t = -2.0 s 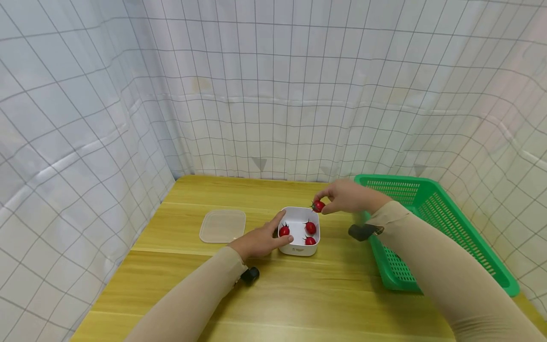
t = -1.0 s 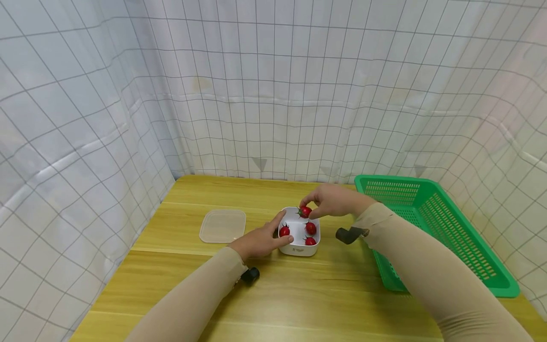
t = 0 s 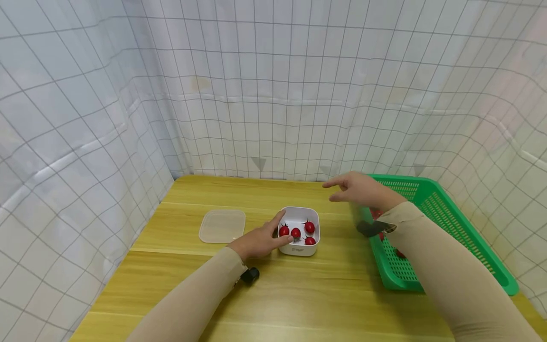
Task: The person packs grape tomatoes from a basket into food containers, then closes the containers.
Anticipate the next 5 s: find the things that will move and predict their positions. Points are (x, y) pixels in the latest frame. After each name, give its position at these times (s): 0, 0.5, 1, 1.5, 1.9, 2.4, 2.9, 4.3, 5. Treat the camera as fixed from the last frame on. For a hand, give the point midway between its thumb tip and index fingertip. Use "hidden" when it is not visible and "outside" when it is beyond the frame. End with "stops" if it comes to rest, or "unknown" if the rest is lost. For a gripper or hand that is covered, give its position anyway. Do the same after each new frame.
red grape tomato: hidden (376, 204) (376, 204) (376, 203) (375, 203) (375, 202) (376, 202) (378, 195) (372, 184)
right hand: (317, 194) (363, 186) (366, 200) (364, 204) (363, 205) (363, 205) (363, 205) (365, 198) (360, 186)

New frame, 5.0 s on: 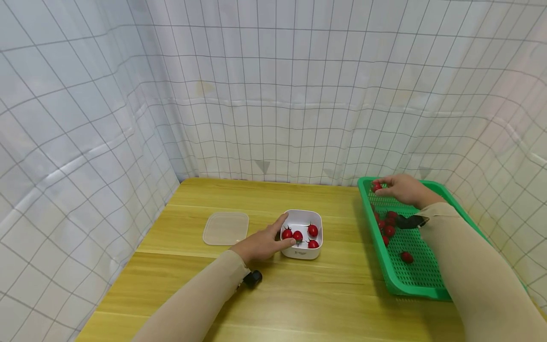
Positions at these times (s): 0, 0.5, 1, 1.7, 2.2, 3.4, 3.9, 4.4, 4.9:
red grape tomato: (376, 186) (359, 183) (335, 193) (317, 205) (312, 211) (312, 236) stops
right hand: (363, 189) (345, 185) (322, 193) (306, 208) (300, 214) (299, 212) (358, 182) (391, 206) (386, 212)

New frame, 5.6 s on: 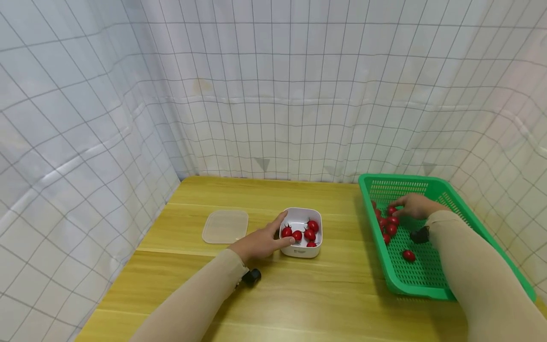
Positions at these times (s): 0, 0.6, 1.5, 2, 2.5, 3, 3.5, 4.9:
red grape tomato: (392, 212) (392, 212) (392, 211) (392, 211) (391, 212) (391, 211) (393, 206) (361, 181)
right hand: (382, 212) (382, 214) (382, 214) (382, 213) (382, 213) (382, 214) (382, 208) (350, 182)

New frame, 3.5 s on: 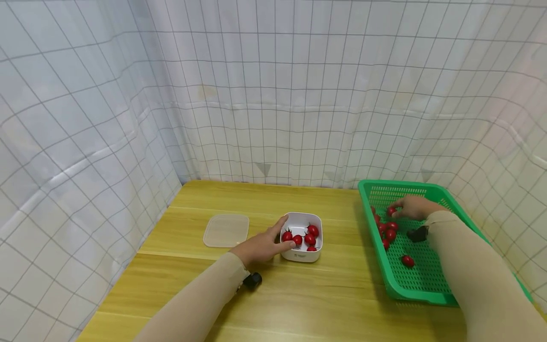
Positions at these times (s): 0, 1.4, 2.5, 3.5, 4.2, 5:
red grape tomato: (391, 211) (360, 186) (321, 202) (310, 210) (308, 214) (301, 230)
right hand: (381, 214) (349, 186) (310, 204) (299, 214) (297, 217) (306, 205)

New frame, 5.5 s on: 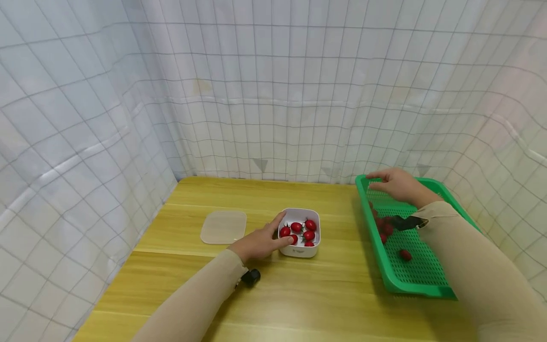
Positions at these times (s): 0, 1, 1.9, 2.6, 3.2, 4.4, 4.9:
red grape tomato: hidden (388, 222) (388, 221) (388, 220) (388, 219) (388, 218) (394, 209)
right hand: (357, 183) (381, 217) (378, 221) (379, 221) (380, 221) (380, 220) (386, 211)

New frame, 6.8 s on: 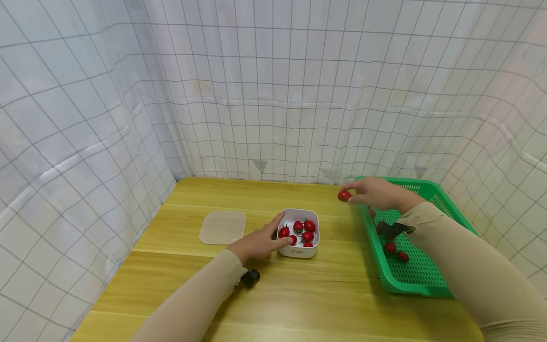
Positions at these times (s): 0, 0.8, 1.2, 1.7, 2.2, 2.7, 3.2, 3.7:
red grape tomato: (344, 196) (328, 203) (323, 207) (318, 212) (313, 217) (307, 225) stops
right hand: (334, 195) (318, 205) (313, 209) (308, 215) (303, 219) (300, 222) (326, 196) (379, 204)

